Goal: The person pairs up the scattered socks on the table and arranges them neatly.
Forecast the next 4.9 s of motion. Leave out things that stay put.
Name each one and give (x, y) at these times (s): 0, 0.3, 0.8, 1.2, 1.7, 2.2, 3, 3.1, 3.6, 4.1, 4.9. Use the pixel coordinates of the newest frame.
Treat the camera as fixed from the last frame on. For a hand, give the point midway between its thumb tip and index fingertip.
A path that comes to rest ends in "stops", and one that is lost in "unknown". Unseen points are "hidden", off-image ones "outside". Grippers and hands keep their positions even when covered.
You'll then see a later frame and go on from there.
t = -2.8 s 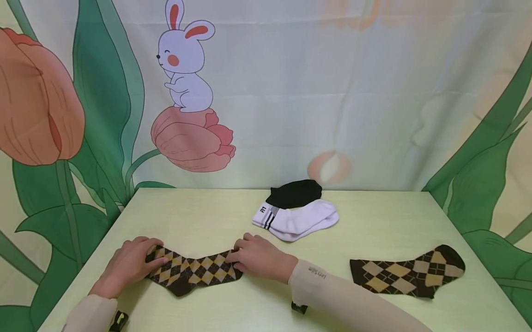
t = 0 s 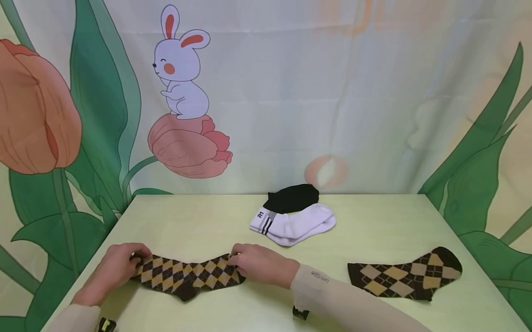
brown argyle sock with small diamonds: (190, 277) (193, 275) (201, 273) (212, 270) (227, 268) (243, 267) (267, 271) (270, 273) (284, 277) (293, 281) (293, 279)
left hand: (153, 247) (156, 245) (163, 241) (170, 240) (186, 238) (197, 240) (219, 245) (221, 246) (232, 250) (240, 255) (241, 258)
right hand: (233, 256) (237, 256) (244, 254) (256, 253) (271, 251) (287, 252) (309, 255) (312, 255) (321, 256) stops

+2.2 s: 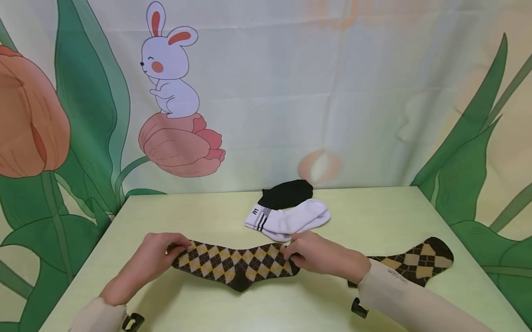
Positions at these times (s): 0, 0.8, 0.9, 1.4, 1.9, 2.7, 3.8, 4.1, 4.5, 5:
brown argyle sock with small diamonds: (239, 265) (263, 267) (266, 268) (279, 272) (289, 275) (289, 273) (287, 271) stops
left hand: (191, 239) (214, 243) (216, 244) (227, 248) (235, 253) (236, 256) stops
right hand: (281, 248) (304, 250) (306, 250) (315, 250) (322, 252) (320, 250) stops

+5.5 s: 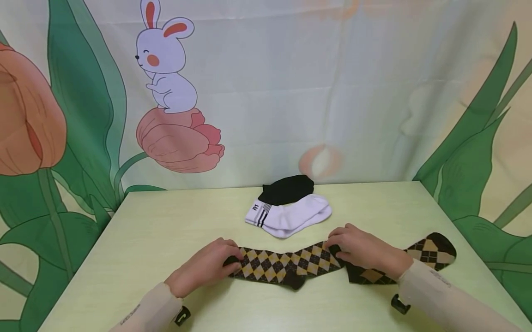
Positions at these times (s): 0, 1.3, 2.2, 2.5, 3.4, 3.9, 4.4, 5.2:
brown argyle sock with small diamonds: (288, 267) (264, 283) stops
brown argyle sock with large diamonds: (420, 254) (420, 254) (420, 254) (420, 254) (420, 254) (420, 254) (403, 274) (402, 273)
left hand: (238, 252) (287, 239) (324, 244) (335, 248) (344, 255) (345, 259) (340, 264) (339, 264)
right hand: (319, 243) (353, 231) (380, 232) (389, 232) (399, 233) (405, 237) (407, 240) (408, 242)

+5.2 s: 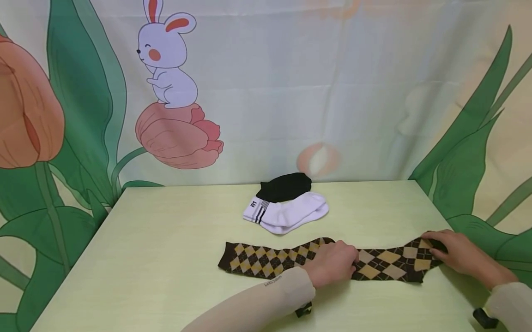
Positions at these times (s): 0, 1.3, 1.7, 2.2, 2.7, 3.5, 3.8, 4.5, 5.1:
brown argyle sock with large diamonds: (397, 263) (400, 264) (401, 263) (398, 259) (389, 254) (376, 250) (371, 249) (354, 247) (339, 247)
left hand: (336, 257) (336, 255) (337, 252) (338, 247) (333, 242) (321, 235) (314, 234) (300, 232) (287, 232)
right hand: (402, 236) (405, 235) (408, 233) (409, 232) (404, 230) (395, 227) (390, 228) (378, 227) (366, 227)

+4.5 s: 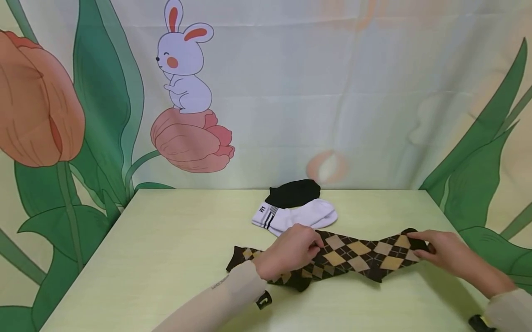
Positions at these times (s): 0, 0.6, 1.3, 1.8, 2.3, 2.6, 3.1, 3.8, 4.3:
brown argyle sock with large diamonds: (364, 255) (349, 254) (333, 253) (320, 253) (310, 253) (300, 252) (296, 255) (295, 260) (296, 265)
left hand: (309, 238) (296, 237) (280, 237) (268, 237) (258, 237) (250, 238) (240, 241) (240, 247) (239, 251)
right hand: (388, 236) (375, 235) (363, 232) (352, 232) (344, 232) (338, 234) (333, 237) (333, 241) (331, 246)

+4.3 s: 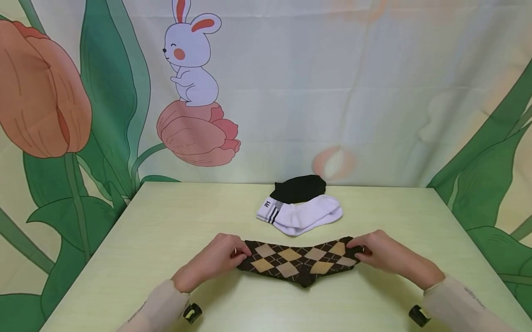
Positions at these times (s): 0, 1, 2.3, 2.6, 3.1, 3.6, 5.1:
left hand: (244, 245) (244, 247) (245, 246) (249, 243) (261, 251) (264, 257) (267, 255)
right hand: (336, 242) (331, 244) (331, 244) (328, 241) (319, 245) (317, 253) (319, 253)

